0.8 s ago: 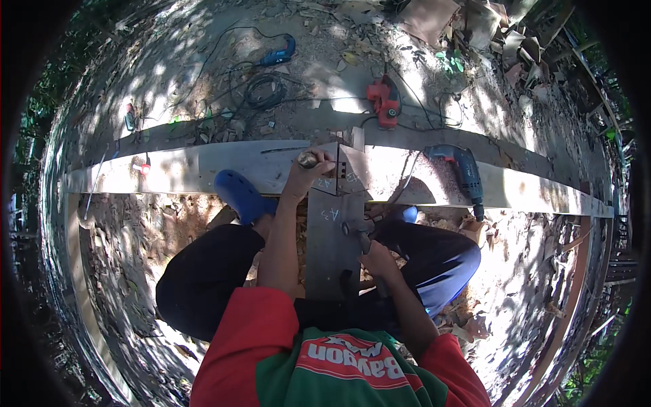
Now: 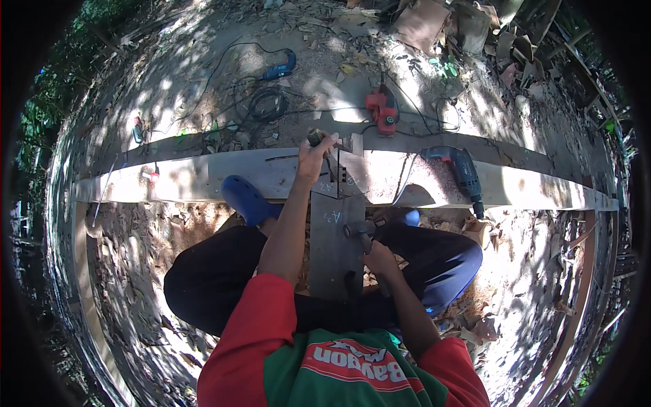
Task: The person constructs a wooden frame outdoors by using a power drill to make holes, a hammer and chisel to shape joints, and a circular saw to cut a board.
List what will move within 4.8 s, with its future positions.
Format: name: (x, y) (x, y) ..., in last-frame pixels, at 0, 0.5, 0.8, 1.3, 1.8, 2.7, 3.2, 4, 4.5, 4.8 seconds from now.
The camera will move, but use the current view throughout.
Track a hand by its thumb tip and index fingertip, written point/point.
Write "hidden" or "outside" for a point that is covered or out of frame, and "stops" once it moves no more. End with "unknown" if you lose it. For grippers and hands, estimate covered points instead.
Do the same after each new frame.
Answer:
wood chisel with yellowish handle: (321, 149) (324, 150) (331, 152) (346, 153) (342, 149) (331, 139) (299, 159) (328, 155) (328, 170) (316, 155)
hammer with wooden handle: (369, 249) (368, 249) (367, 248) (367, 250) (368, 252) (366, 250) (382, 212) (374, 210) (369, 208) (367, 253)
left hand: (332, 137)/(327, 140) (338, 142)/(333, 146) (350, 149)/(343, 152) (364, 159)/(352, 158) (359, 151)/(349, 152) (347, 131)/(342, 130) (305, 142)/(301, 148) (339, 147)/(335, 149) (341, 161)/(334, 162) (321, 136)/(317, 144)
right hand: (362, 258)/(372, 251) (361, 259)/(370, 252) (360, 259)/(370, 252) (359, 259)/(370, 252) (360, 262)/(371, 255) (359, 260)/(371, 252) (377, 216)/(382, 214) unknown

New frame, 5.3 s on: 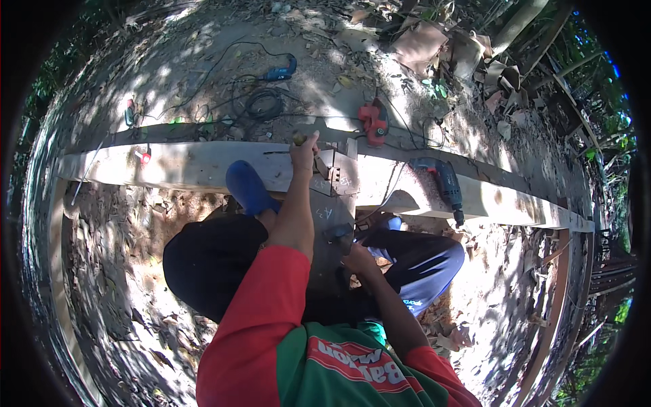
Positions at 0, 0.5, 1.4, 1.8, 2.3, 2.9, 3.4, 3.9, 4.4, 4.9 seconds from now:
wood chisel with yellowish handle: (309, 152) (316, 158) (308, 150) (323, 149) (319, 156) (304, 145) (316, 144) (320, 141) (298, 146) (411, 203)
left hand: (317, 134)/(314, 143) (324, 145)/(322, 154) (308, 129)/(308, 138) (333, 133)/(330, 143) (327, 141)/(324, 149) (299, 122)/(301, 132) (322, 123)/(320, 135) (330, 120)/(326, 133) (289, 120)/(291, 130) (428, 214)/(414, 199)
right hand: (345, 262)/(352, 254) (350, 264)/(357, 254) (347, 263)/(351, 257) (347, 264)/(352, 256) (344, 266)/(349, 257) (353, 176)/(361, 171) (328, 166)/(333, 162) (329, 164)/(330, 158) (353, 224)/(357, 229) (387, 201)/(380, 203)

